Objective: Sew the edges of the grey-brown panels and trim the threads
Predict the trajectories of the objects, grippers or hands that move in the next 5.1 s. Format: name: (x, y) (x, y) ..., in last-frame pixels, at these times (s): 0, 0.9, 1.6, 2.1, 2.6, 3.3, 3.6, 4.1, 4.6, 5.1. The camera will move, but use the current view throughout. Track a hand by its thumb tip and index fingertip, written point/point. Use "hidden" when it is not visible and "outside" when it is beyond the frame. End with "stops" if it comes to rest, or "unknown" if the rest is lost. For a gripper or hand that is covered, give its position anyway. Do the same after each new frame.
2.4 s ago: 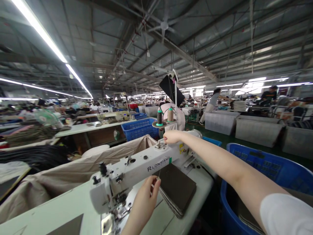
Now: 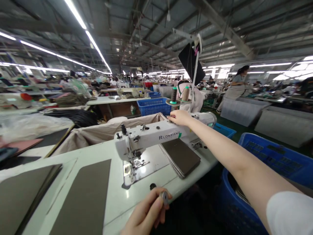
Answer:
silver metal bobbin: (165, 198) (161, 232) (156, 233) hidden hidden (156, 230) (152, 227) (152, 224) (154, 226) (148, 225)
pink-handled thread snips: hidden (174, 221) outside (172, 220) (176, 206) (170, 211) (169, 214) (169, 220) (166, 220) hidden
left hand: (162, 197)/(169, 202) outside/(157, 229) outside/(156, 232) unknown
right hand: (168, 117)/(172, 119) outside/(161, 228) outside unknown

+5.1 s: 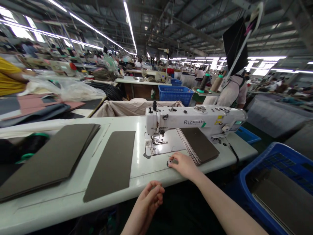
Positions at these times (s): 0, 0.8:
silver metal bobbin: (169, 187) (161, 183)
dark round bobbin case: (169, 163) (164, 182)
left hand: (159, 185)/(160, 185) (161, 184)/(162, 177)
right hand: (170, 164)/(171, 162) (165, 187)/(166, 183)

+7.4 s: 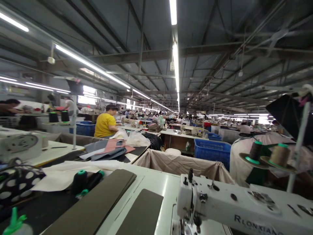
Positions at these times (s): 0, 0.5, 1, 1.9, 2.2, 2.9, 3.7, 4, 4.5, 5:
grey-brown fabric panel: (142, 215) (142, 215) (142, 215) (142, 215) (142, 215) (142, 215) (142, 215) (142, 215) (142, 215) outside

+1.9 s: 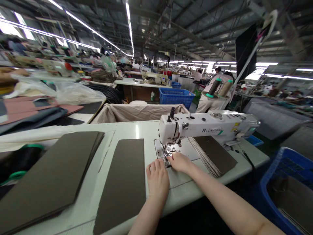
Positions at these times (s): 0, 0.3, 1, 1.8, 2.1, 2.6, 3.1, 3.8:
pink-handled thread snips: (169, 157) (168, 157) (165, 159) (185, 161) (186, 160) (187, 161) (187, 161) (192, 161)
grey-brown fabric panel: (124, 180) (124, 180) (124, 180) (124, 180) (124, 180) (124, 180) (130, 178) (130, 191)
left hand: (162, 168)/(162, 162) (161, 167)/(161, 161) (158, 164)/(159, 159) (165, 152)/(161, 151) (161, 152)/(157, 152) (153, 150)/(153, 150) (137, 157)/(138, 148) (138, 229)/(149, 196)

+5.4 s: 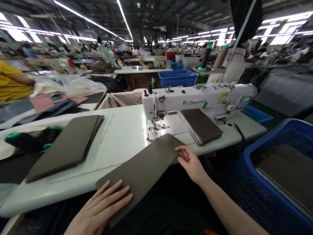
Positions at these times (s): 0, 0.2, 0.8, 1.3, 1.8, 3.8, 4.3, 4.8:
pink-handled thread snips: (184, 156) (187, 161) (195, 159) (195, 165) (177, 178) hidden hidden (174, 187)
grey-brown fabric panel: (140, 172) (147, 170) (147, 170) (148, 169) (153, 169) hidden hidden (166, 204)
left hand: (111, 209)/(133, 196) (117, 204)/(136, 193) (116, 204)/(134, 191) (117, 205)/(135, 191) (125, 203)/(143, 190) unknown
right hand: (179, 159)/(177, 152) (183, 163)/(183, 152) (189, 160)/(190, 154) (189, 165)/(189, 161) (174, 181)/(169, 168) unknown

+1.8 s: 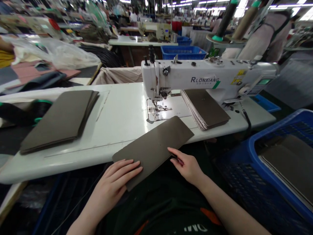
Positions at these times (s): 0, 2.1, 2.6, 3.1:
pink-handled thread snips: (177, 159) hidden hidden (175, 167)
grey-brown fabric panel: (152, 149) hidden hidden (165, 183)

